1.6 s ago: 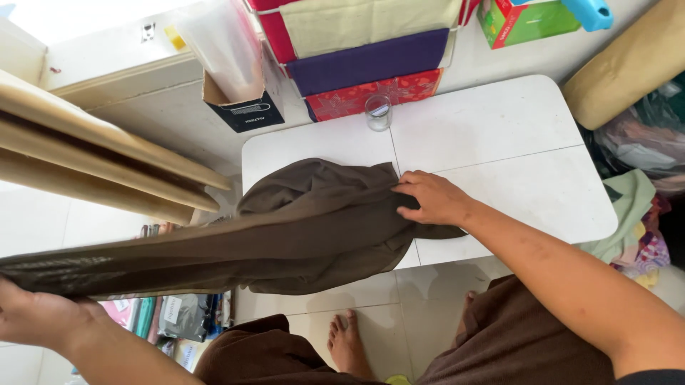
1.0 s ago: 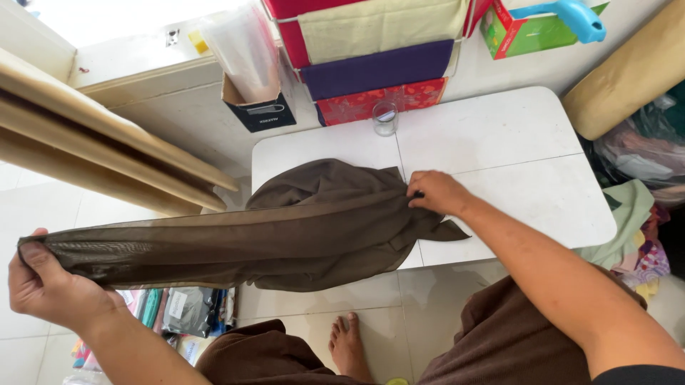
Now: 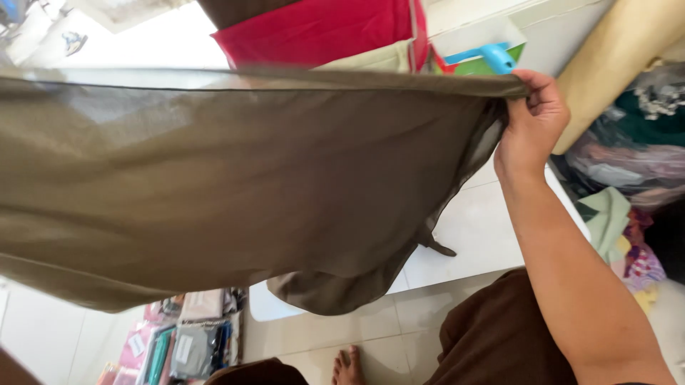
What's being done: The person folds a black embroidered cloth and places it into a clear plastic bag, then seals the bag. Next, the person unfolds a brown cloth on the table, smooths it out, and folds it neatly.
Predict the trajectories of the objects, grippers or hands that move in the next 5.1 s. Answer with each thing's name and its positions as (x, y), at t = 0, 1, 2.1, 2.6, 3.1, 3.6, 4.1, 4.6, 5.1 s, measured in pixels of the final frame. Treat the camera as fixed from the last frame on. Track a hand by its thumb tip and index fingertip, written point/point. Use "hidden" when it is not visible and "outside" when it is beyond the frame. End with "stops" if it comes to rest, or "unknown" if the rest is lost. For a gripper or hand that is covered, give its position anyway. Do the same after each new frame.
brown cloth: (278, 182) (309, 245) (362, 243) (369, 230) (346, 231) (330, 219) (315, 225) (320, 234) (317, 234)
left hand: (346, 352)/(336, 339) (143, 217)/(149, 214) (360, 206)/(356, 212) (333, 189)/(332, 197) (278, 196)/(276, 200) (246, 200)/(245, 202) (213, 207)/(214, 212) (260, 211)/(259, 210) (261, 207)/(257, 204)
right hand: (501, 86)/(509, 76) (408, 193)/(418, 189) (371, 196)/(369, 196) (408, 166)/(403, 164) (391, 189)/(387, 178) (443, 149)/(439, 145) (435, 179)/(429, 172) (395, 256)/(391, 237) (398, 219)/(394, 214)

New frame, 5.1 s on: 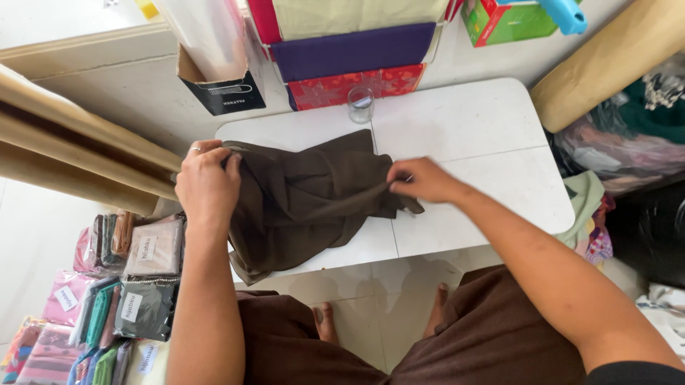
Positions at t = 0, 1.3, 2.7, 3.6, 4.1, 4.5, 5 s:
brown cloth: (303, 198) (336, 179) (311, 190) (356, 188) (361, 206) (366, 219) (363, 208)
left hand: (236, 160)/(230, 156) (383, 184)/(389, 186) (359, 167)/(366, 172) (315, 328)/(319, 313) (279, 291)/(272, 277) (71, 139)/(75, 141) (77, 150)/(85, 150)
right hand: (394, 188)/(390, 182) (433, 140)/(430, 131) (389, 176)/(377, 154) unknown

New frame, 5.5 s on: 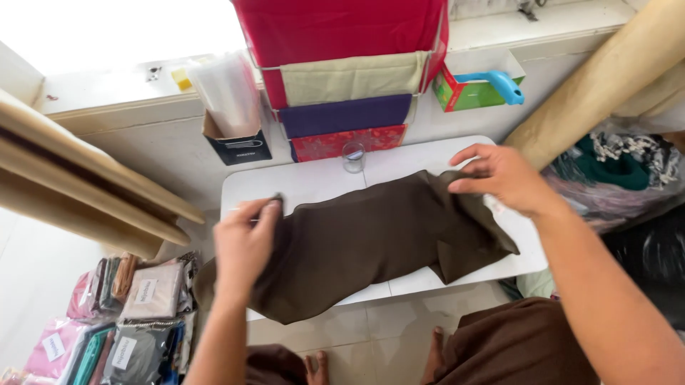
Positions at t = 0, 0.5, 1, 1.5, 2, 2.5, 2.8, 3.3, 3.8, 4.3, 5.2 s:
brown cloth: (359, 241) (355, 238) (361, 234) (361, 233) (357, 225) (348, 229) (350, 226) (346, 233) (355, 243) (309, 285) (270, 249)
left hand: (272, 203)/(277, 200) (352, 225)/(355, 224) (353, 225)/(356, 225) (353, 231)/(355, 235) (354, 240)/(355, 242) (360, 250)/(352, 247) (342, 274)/(331, 264) (329, 275)/(330, 272) (321, 326)/(324, 314) (136, 353)/(129, 339) (8, 177)/(26, 157)
right hand: (455, 192)/(453, 164) (389, 232)/(383, 207) (393, 222)/(387, 203) (384, 237)/(380, 214) (369, 240)/(372, 219) (372, 210)/(361, 219) (366, 232)/(340, 234) (355, 249)/(340, 236) (344, 281)/(345, 293) (344, 262)/(368, 267) (480, 243)/(477, 211)

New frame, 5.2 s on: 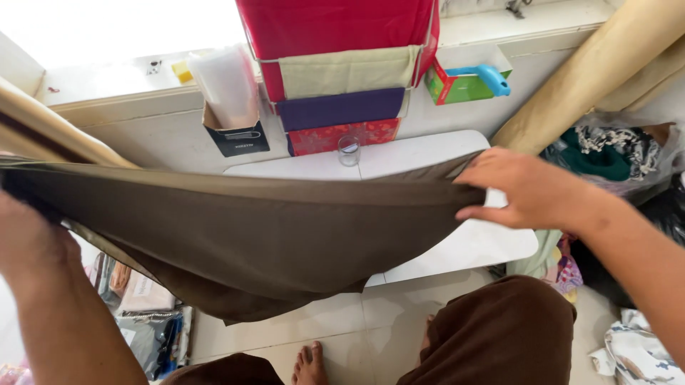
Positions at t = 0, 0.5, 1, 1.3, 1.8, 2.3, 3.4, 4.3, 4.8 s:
brown cloth: (262, 230) (292, 219) (308, 225) (362, 221) (331, 232) (299, 230) (289, 255) (298, 264) (296, 235)
left hand: (4, 161)/(21, 143) (57, 142)/(64, 138) (94, 139)/(93, 133) (161, 147)/(169, 163) (156, 167)/(167, 186) (108, 170)/(114, 159) (88, 179)/(99, 169) (94, 167)/(111, 187) (97, 165)/(109, 157)
right hand: (462, 220)/(459, 192) (518, 215)/(538, 194) (533, 232)/(566, 233) (533, 180)/(516, 176) (514, 220)/(522, 202) (483, 235)/(503, 215) (479, 300)/(509, 253) (484, 321)/(525, 283) (487, 253)/(502, 249)

